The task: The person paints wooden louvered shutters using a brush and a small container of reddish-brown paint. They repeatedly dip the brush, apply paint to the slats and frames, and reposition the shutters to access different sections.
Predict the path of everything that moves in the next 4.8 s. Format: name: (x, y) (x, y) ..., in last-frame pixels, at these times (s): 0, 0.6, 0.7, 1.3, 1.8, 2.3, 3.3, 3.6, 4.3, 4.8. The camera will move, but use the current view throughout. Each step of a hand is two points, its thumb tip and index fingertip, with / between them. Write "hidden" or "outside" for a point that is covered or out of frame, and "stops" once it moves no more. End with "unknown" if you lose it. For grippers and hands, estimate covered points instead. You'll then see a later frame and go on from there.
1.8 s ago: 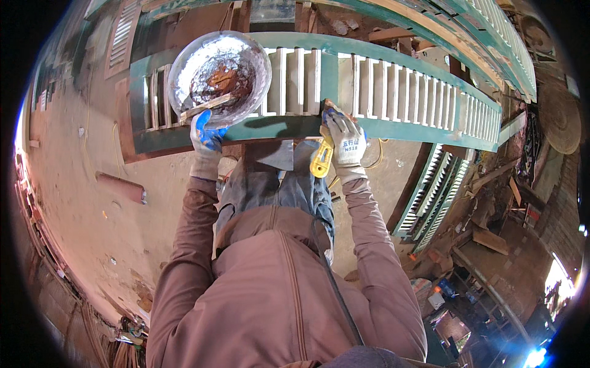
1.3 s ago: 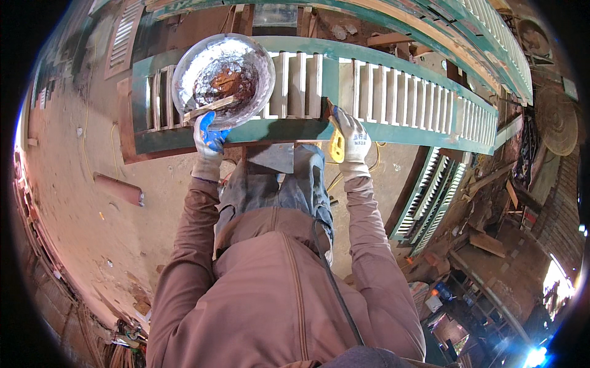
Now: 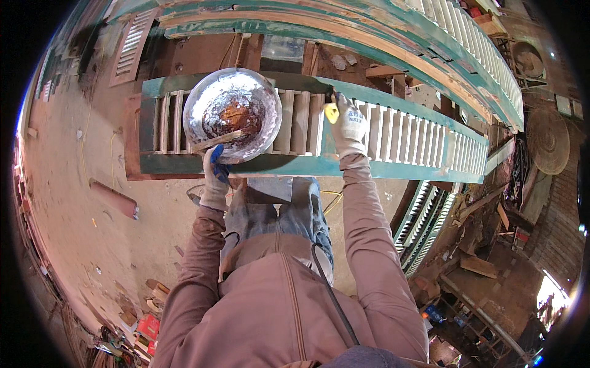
round metal bowl of reddish-brown paste: (232, 115) (238, 115) (237, 116) (234, 115) (236, 111) (236, 111) (221, 123) (198, 198) (136, 200) (112, 172)
yellow-handled putty knife: (331, 107) (352, 110) (342, 107) (334, 115) (327, 120) (343, 105) (344, 184) (324, 192) (225, 199) (187, 211)
left hand: (210, 152)/(218, 145) (216, 157)/(224, 147) (215, 157)/(223, 148) (214, 152)/(223, 143) (216, 145)/(224, 141) (215, 144)/(226, 137) (204, 158)/(209, 148) (194, 233)/(196, 220) (130, 231)/(133, 221) (102, 199)/(108, 189)
right hand: (336, 110)/(339, 98) (343, 109)/(347, 97) (337, 108)/(341, 98) (336, 113)/(336, 105) (333, 116)/(332, 106) (343, 107)/(346, 105) (346, 179)/(347, 165) (322, 189)/(322, 172) (214, 194)/(213, 183) (187, 197)/(182, 181)

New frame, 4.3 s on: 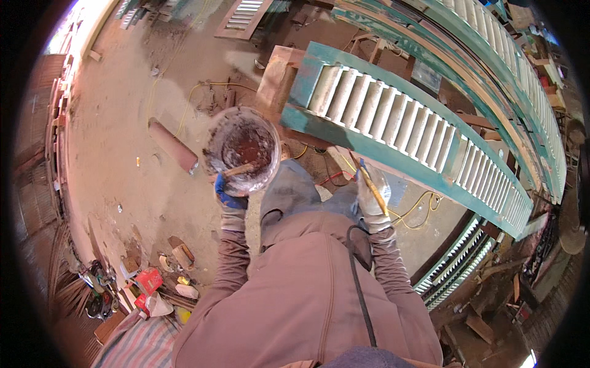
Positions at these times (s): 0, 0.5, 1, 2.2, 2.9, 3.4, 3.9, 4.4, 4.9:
round metal bowl of reddish-brown paste: (242, 150) (219, 111) (244, 113) (243, 84) (233, 66) (228, 56) (232, 55) (230, 56) (234, 51)
yellow-handled putty knife: (368, 181) (316, 181) (320, 177) (264, 101) (321, 72) (311, 79) (313, 79) (304, 65) (313, 62)
left hand: (218, 179)/(227, 170) (194, 133)/(205, 126) (222, 130)/(234, 126) (218, 95)/(217, 74) (209, 68)/(212, 64) (201, 61)/(210, 57) (206, 50)/(214, 50) (204, 53)/(210, 52) (205, 46)/(215, 46)
right hand: (359, 173)/(361, 163) (319, 167)/(322, 150) (330, 167)/(328, 151) (248, 103)/(250, 97) (317, 72)/(328, 67) (312, 80)/(324, 68) (308, 77)/(322, 69) (308, 71)/(325, 67) (313, 68)/(327, 66)

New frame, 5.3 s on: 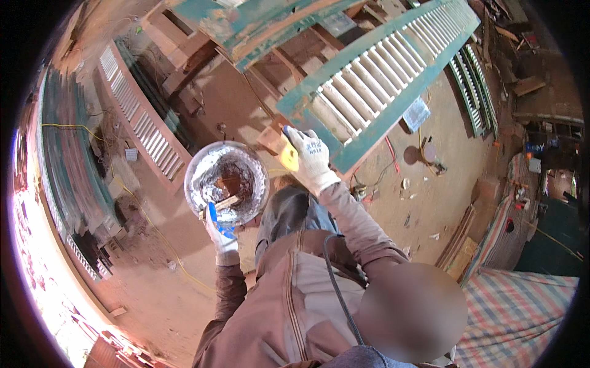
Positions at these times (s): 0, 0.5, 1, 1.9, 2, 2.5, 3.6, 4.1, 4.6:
round metal bowl of reddish-brown paste: (227, 184) (235, 184) (238, 187) (242, 190) (242, 188) (243, 187) (262, 175) (253, 164) (264, 165)
yellow-handled putty knife: (289, 152) (350, 181) (355, 181) (348, 179) (345, 191) (351, 187) (373, 193) (406, 215) (433, 178)
left hand: (208, 210)/(211, 200) (212, 215)/(213, 199) (218, 219)/(217, 202) (223, 224)/(221, 206) (222, 222)/(220, 205) (224, 219)/(224, 204) (237, 206)/(239, 188) (232, 184)/(240, 172) (249, 188)/(251, 173)
right hand: (293, 149)/(290, 130) (355, 169)/(356, 152) (356, 170)/(355, 155) (345, 170)/(339, 157) (343, 176)/(336, 165) (350, 173)/(346, 159) (368, 192)/(370, 178) (399, 204)/(403, 196) (426, 174)/(426, 170)

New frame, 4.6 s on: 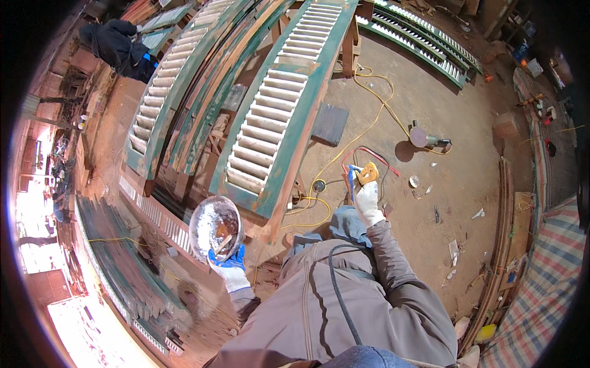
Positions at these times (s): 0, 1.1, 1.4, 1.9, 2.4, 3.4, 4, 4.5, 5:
round metal bowl of reddish-brown paste: (217, 230) (293, 179) (270, 187) (204, 214) (135, 136) (139, 126) stops
yellow-handled putty knife: (363, 173) (387, 132) (308, 162) (214, 223) (140, 129) (145, 111) stops
left hand: (208, 247)/(214, 238) (278, 200)/(277, 196) (264, 209)/(259, 202) (199, 245)/(203, 232) (129, 156)/(138, 145) (273, 189)/(253, 181) (280, 254)/(267, 261) (321, 308)/(325, 303) (249, 308)/(253, 308)
right hand: (352, 174)/(354, 170) (378, 128)/(373, 123) (292, 163)/(281, 155) (269, 197)/(253, 189) (297, 199)/(298, 195) (312, 193)/(311, 187) (314, 184)/(311, 173) (264, 212)/(261, 196) (270, 203)/(269, 188)

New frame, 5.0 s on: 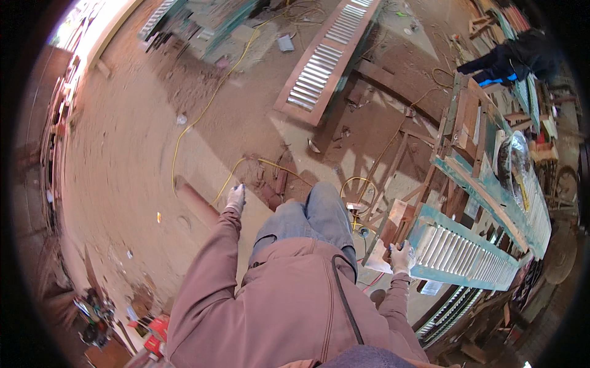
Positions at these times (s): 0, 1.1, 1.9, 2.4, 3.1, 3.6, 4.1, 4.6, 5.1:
green-handled screwdriver: hidden (404, 15) (404, 15) (404, 15) (404, 15) (401, 19) outside outside (346, 37)
left hand: (243, 185)/(244, 190) (321, 100)/(317, 101) (394, 12)/(390, 17) (394, 16)/(391, 20) (432, 7)/(428, 8) (435, 6)/(433, 6) (433, 6)/(432, 6) (421, 25)/(416, 29) (419, 34)/(415, 38)
right hand: (391, 247)/(403, 244) (409, 163)/(410, 170) (451, 72)/(453, 78) (460, 41)/(463, 45) (405, 14)/(407, 17) (402, 21)/(399, 18) (400, 1)/(400, 1) outside (350, 39)/(344, 40)

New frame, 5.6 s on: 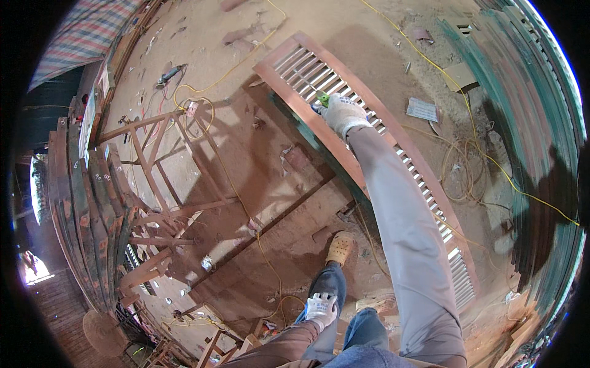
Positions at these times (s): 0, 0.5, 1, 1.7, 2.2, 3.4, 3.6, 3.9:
green-handled screwdriver: (320, 96) (381, 191) (441, 334) (383, 292) (414, 303) (452, 217) (448, 217) (445, 219)
reddish-brown louvered shutter: (398, 156) (398, 156) (398, 156) (395, 188) (393, 192) (388, 190) (390, 195) (388, 201)
left hand: (334, 307)/(334, 299) (337, 305)/(337, 295) (373, 226)/(365, 224) (386, 202)/(382, 202) (383, 204)/(383, 204) (382, 209)/(382, 205) (382, 207)/(381, 206) (382, 215)/(381, 215)
right hand: (315, 106)/(331, 107) (378, 204)/(391, 205) (436, 336)/(432, 343) (379, 305)/(389, 301) (406, 304)/(412, 305) (443, 225)/(458, 222) (439, 224)/(450, 223) (439, 226)/(451, 220)

